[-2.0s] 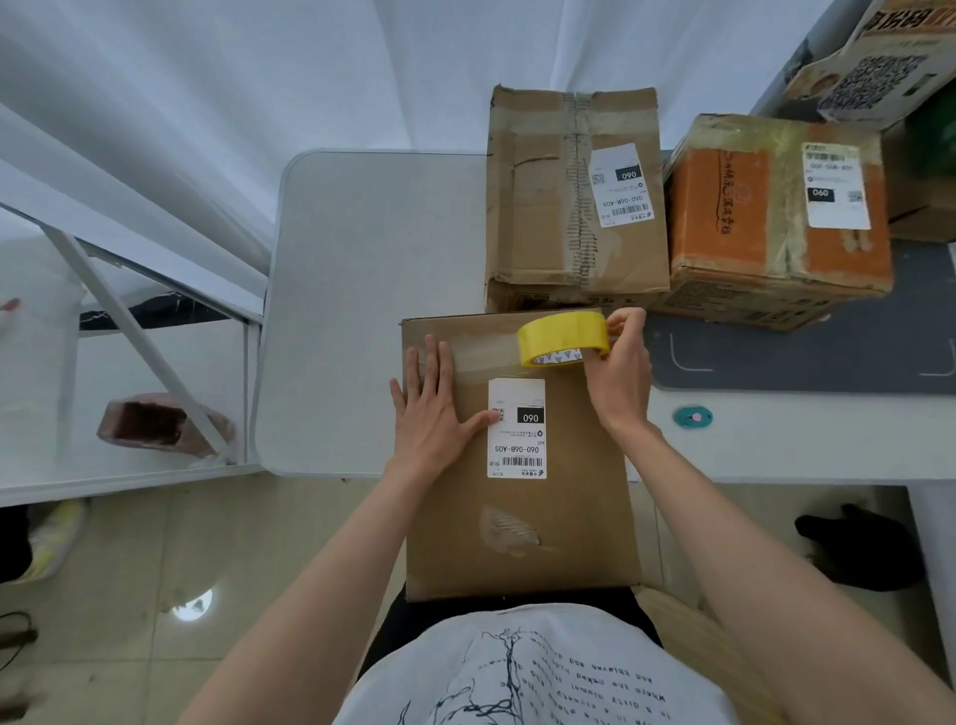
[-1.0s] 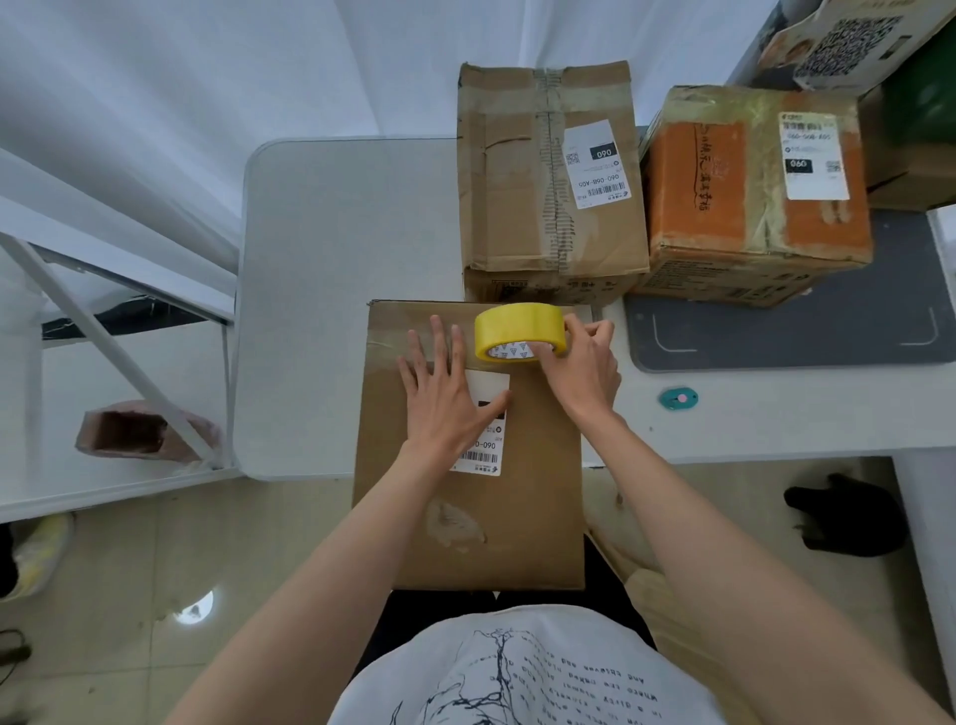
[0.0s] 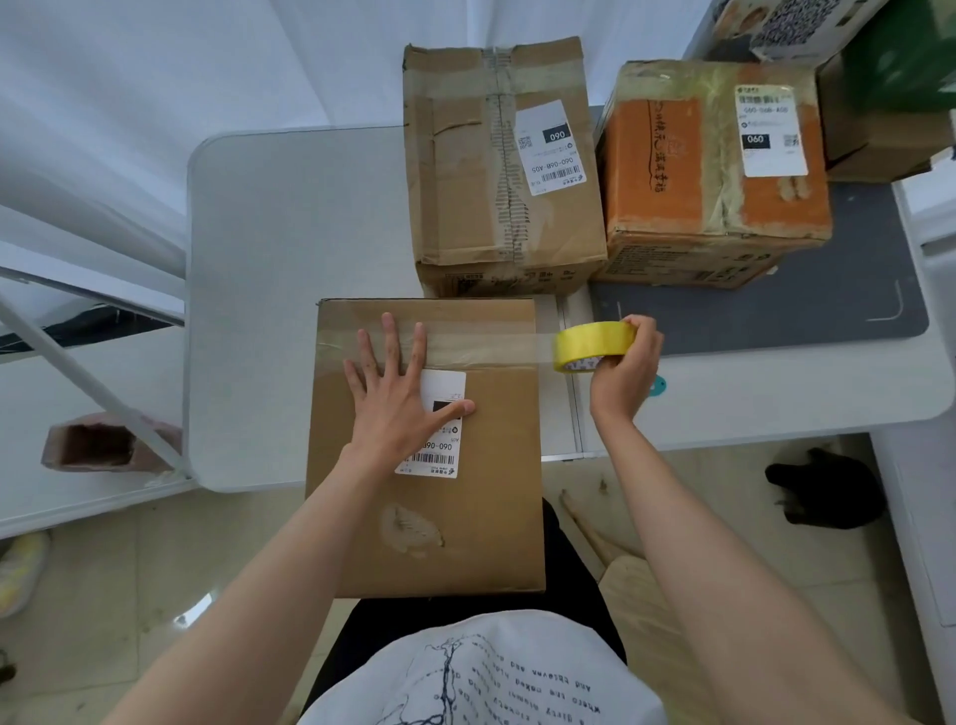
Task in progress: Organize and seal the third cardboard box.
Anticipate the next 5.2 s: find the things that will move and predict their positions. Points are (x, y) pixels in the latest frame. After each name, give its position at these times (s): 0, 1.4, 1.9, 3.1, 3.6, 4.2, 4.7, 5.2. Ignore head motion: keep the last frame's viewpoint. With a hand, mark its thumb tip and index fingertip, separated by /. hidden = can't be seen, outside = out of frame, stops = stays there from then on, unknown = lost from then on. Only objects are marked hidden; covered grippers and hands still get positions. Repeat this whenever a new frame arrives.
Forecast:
yellow tape roll: (593, 345) (571, 350) (573, 351) stops
small teal box cutter: (656, 386) (656, 386) (632, 379) (563, 362) (559, 350) (551, 399) (583, 382) (557, 388)
left hand: (475, 402)/(416, 326) (542, 370)/(511, 289) (549, 370)/(511, 291) (577, 338)/(575, 338) (577, 335)/(578, 341) (588, 337)/(577, 335) stops
right hand: (617, 351)/(620, 328) (580, 359)/(581, 345) (627, 390)/(620, 368) (562, 362)/(563, 357) (558, 344)/(569, 337) (550, 395)/(553, 393) (561, 371)/(560, 359) (539, 382)/(545, 341)

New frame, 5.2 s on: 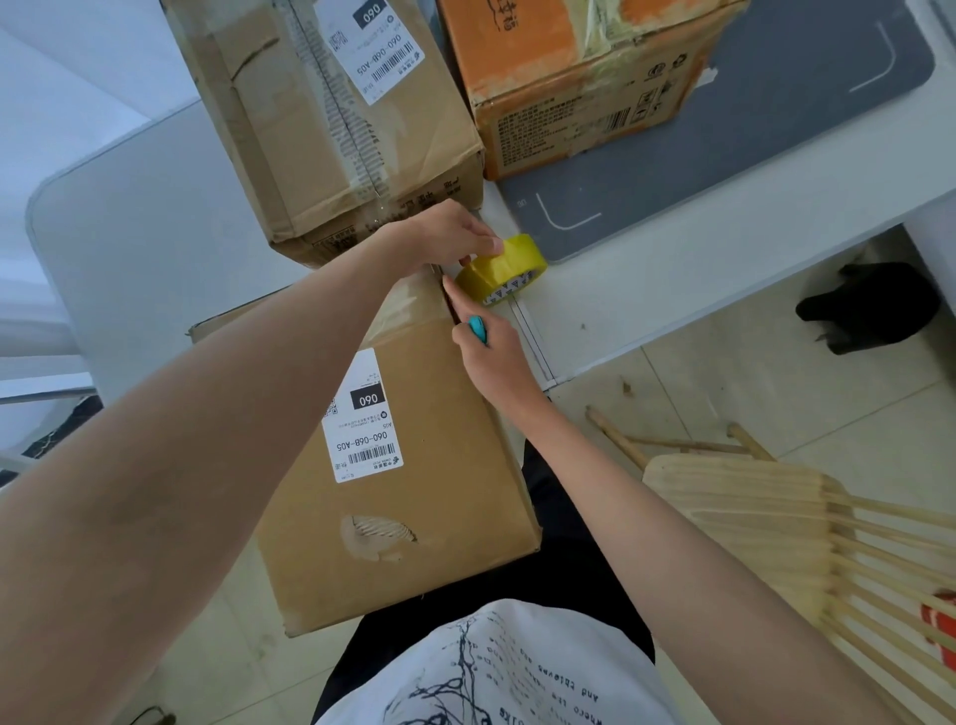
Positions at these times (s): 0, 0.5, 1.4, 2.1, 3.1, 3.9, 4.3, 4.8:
yellow tape roll: (502, 271) (501, 271) (497, 273) (443, 223) (414, 209) (436, 265) (484, 266) (542, 278)
small teal box cutter: (478, 327) (565, 298) hidden hidden (585, 287) stops
left hand: (502, 242)/(497, 245) (504, 238)/(496, 244) (510, 247)/(507, 248) (461, 232)/(413, 172) (366, 198)/(367, 172) (390, 234)/(395, 233) (450, 244)/(395, 238) (392, 307)/(365, 297)
right hand: (459, 327)/(451, 277) (565, 309)/(574, 295) (508, 296)/(506, 266) (434, 284)/(465, 261) (387, 268)/(420, 236) (425, 243)/(421, 243) (492, 263)/(485, 257) (515, 306)/(518, 314)

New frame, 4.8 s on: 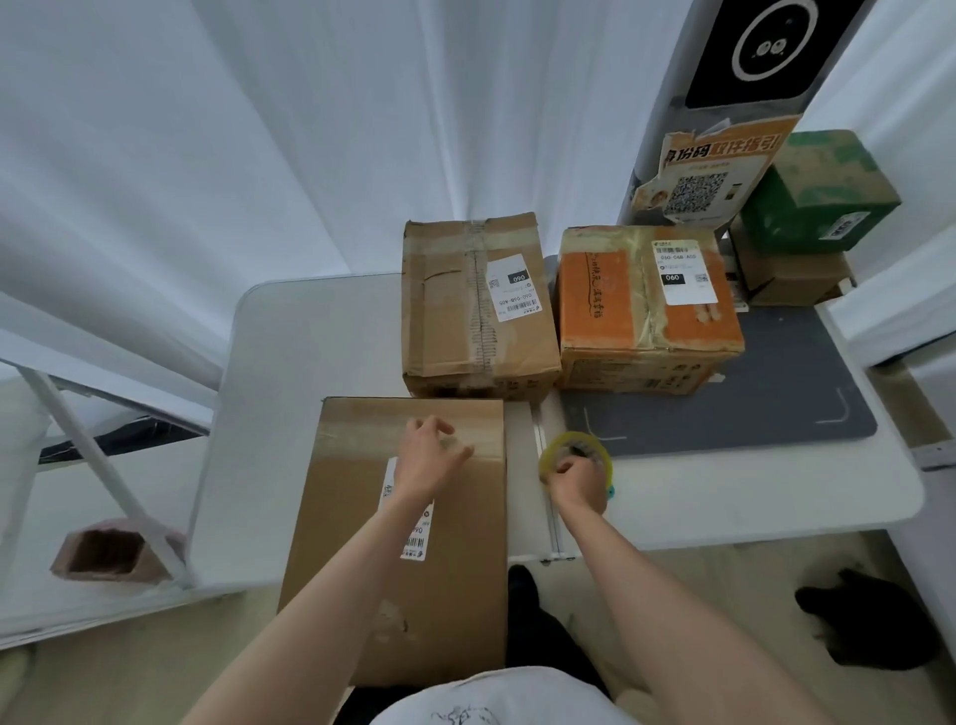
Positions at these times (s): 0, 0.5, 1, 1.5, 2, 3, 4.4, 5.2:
flat brown cardboard box with white label: (403, 531) (397, 532) (384, 525) (340, 525) (368, 529) (358, 521) (345, 476) (350, 459)
left hand: (469, 445)/(451, 431) (368, 453)/(300, 443) (346, 451)/(302, 453) (422, 385)/(382, 343) (326, 388)/(313, 375) (315, 389)/(323, 375) (324, 299)/(301, 310) (285, 293)/(291, 331)
right hand: (549, 478)/(550, 485) (511, 458)/(499, 466) (480, 428)/(480, 454) (417, 468)/(461, 416) (438, 474)/(477, 431) (392, 451)/(451, 390) (267, 431)/(348, 344) (283, 288)/(305, 330)

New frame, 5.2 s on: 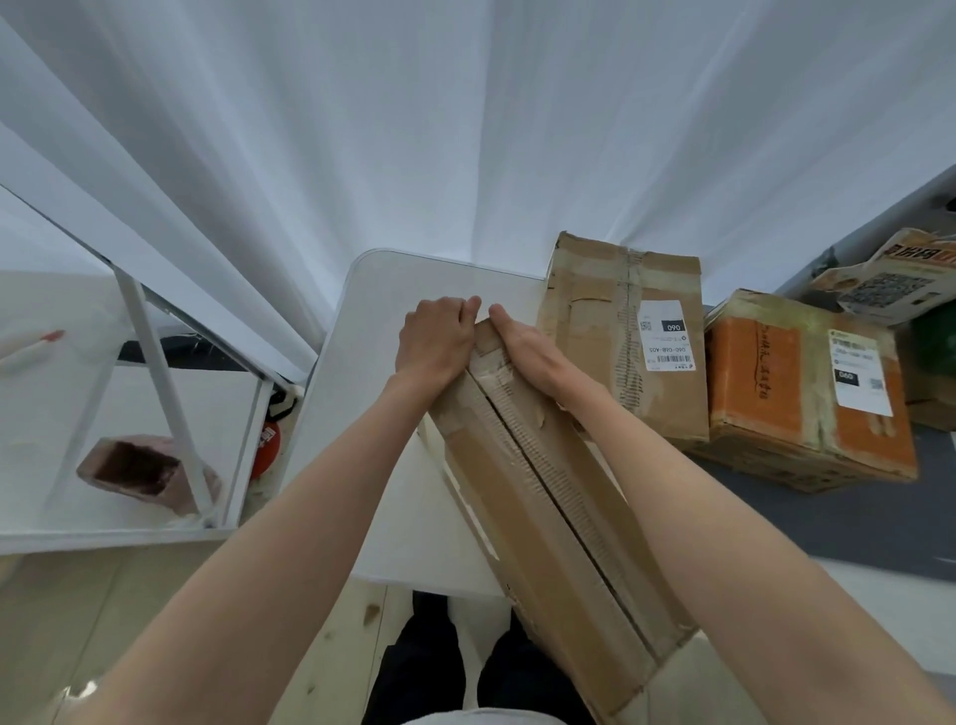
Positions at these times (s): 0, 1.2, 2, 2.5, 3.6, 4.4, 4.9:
flat brown cardboard box with white label: (545, 516) (454, 584) (443, 574) (440, 575) (421, 589) (383, 465) (453, 438)
left hand: (471, 294)/(463, 336) (395, 377)/(331, 380) (381, 409)/(371, 406) (369, 413)/(364, 417) (346, 419)/(347, 444) (418, 399)/(342, 358) (527, 440)/(522, 364)
right hand: (485, 295)/(470, 335) (401, 368)/(391, 374) (489, 390)/(495, 396) (436, 401)/(441, 398) (532, 437)/(520, 448) (465, 400)/(479, 389) (548, 397)/(548, 419)

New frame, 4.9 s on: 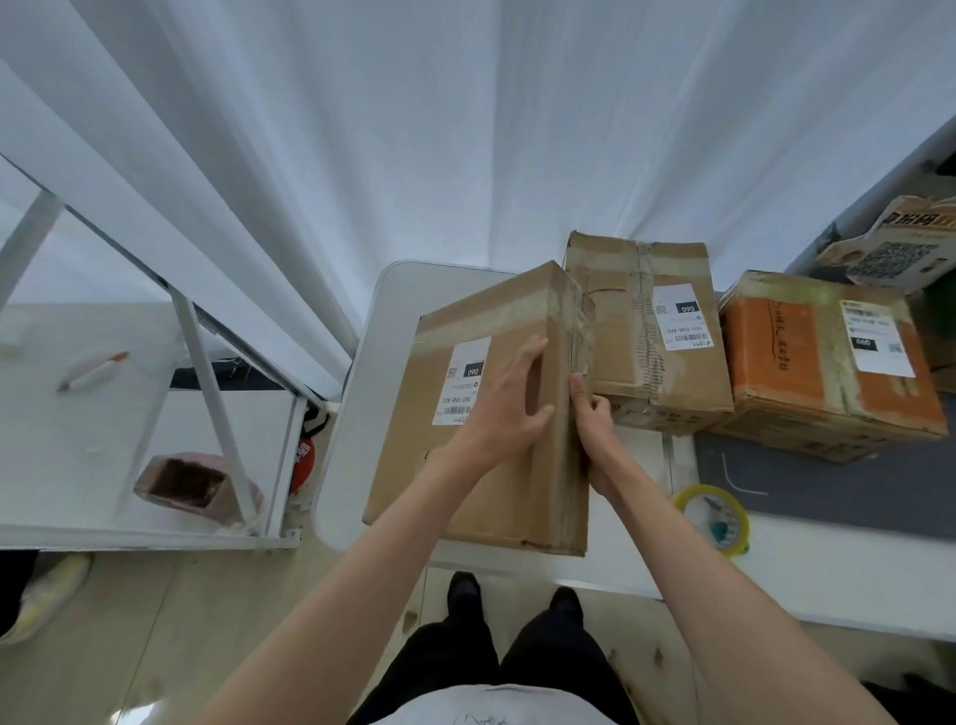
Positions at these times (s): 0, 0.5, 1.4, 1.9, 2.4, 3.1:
flat brown cardboard box with white label: (485, 411) (447, 388) (468, 306) (433, 300) stops
worn brown cardboard box with taped seam: (647, 329) (647, 329) (636, 324) (590, 316) (586, 309) (592, 308)
orange cardboard box: (826, 362) (826, 362) (826, 362) (826, 362) (826, 362) (811, 343)
left hand: (554, 406)/(545, 338) (472, 516)/(494, 400) (486, 409)/(533, 335) (438, 402)/(490, 335) (595, 329)/(571, 300) (822, 367)/(739, 343)
right hand: (571, 371)/(573, 397) (535, 343)/(536, 375) (658, 358)/(695, 337) (604, 358)/(641, 329) (702, 312)/(718, 292) (868, 359)/(917, 356)

